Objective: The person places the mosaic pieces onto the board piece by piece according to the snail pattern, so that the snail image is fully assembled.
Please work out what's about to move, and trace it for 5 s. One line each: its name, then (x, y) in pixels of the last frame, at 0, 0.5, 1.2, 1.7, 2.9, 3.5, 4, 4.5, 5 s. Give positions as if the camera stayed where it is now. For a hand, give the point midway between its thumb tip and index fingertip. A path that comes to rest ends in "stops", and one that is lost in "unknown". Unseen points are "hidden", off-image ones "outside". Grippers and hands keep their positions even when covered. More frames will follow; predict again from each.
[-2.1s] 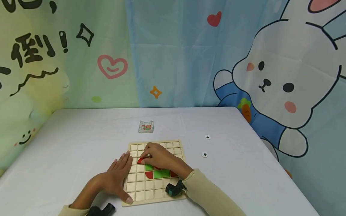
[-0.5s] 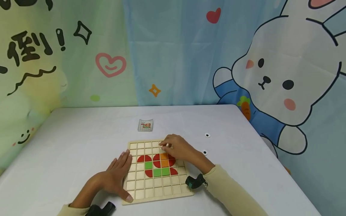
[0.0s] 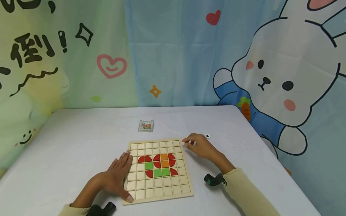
round white eye piece with black dot: hidden hidden (205, 151) (201, 148) (175, 143) (160, 142) (149, 144) (142, 152) (141, 152)
right hand: (187, 142) (198, 147) (205, 149) (203, 147) (176, 142) (161, 142) (151, 144) (144, 151) (144, 150)

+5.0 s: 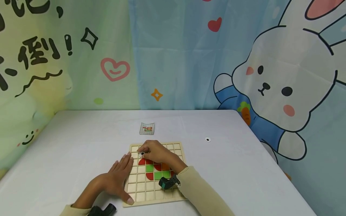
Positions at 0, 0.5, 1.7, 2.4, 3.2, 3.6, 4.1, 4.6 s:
right hand: (145, 152) (145, 153) (152, 146) (170, 144) (193, 138) (205, 135) (210, 137) (208, 139)

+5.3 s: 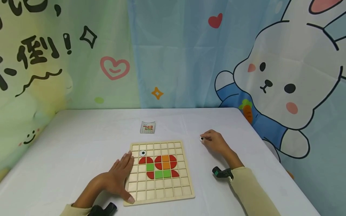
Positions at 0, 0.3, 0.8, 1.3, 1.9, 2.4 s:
round white eye piece with black dot: (202, 139) (198, 139) (189, 138) (174, 140) (159, 145) (151, 151)
right hand: (205, 137) (201, 138) (193, 137) (177, 139) (163, 144) (155, 150)

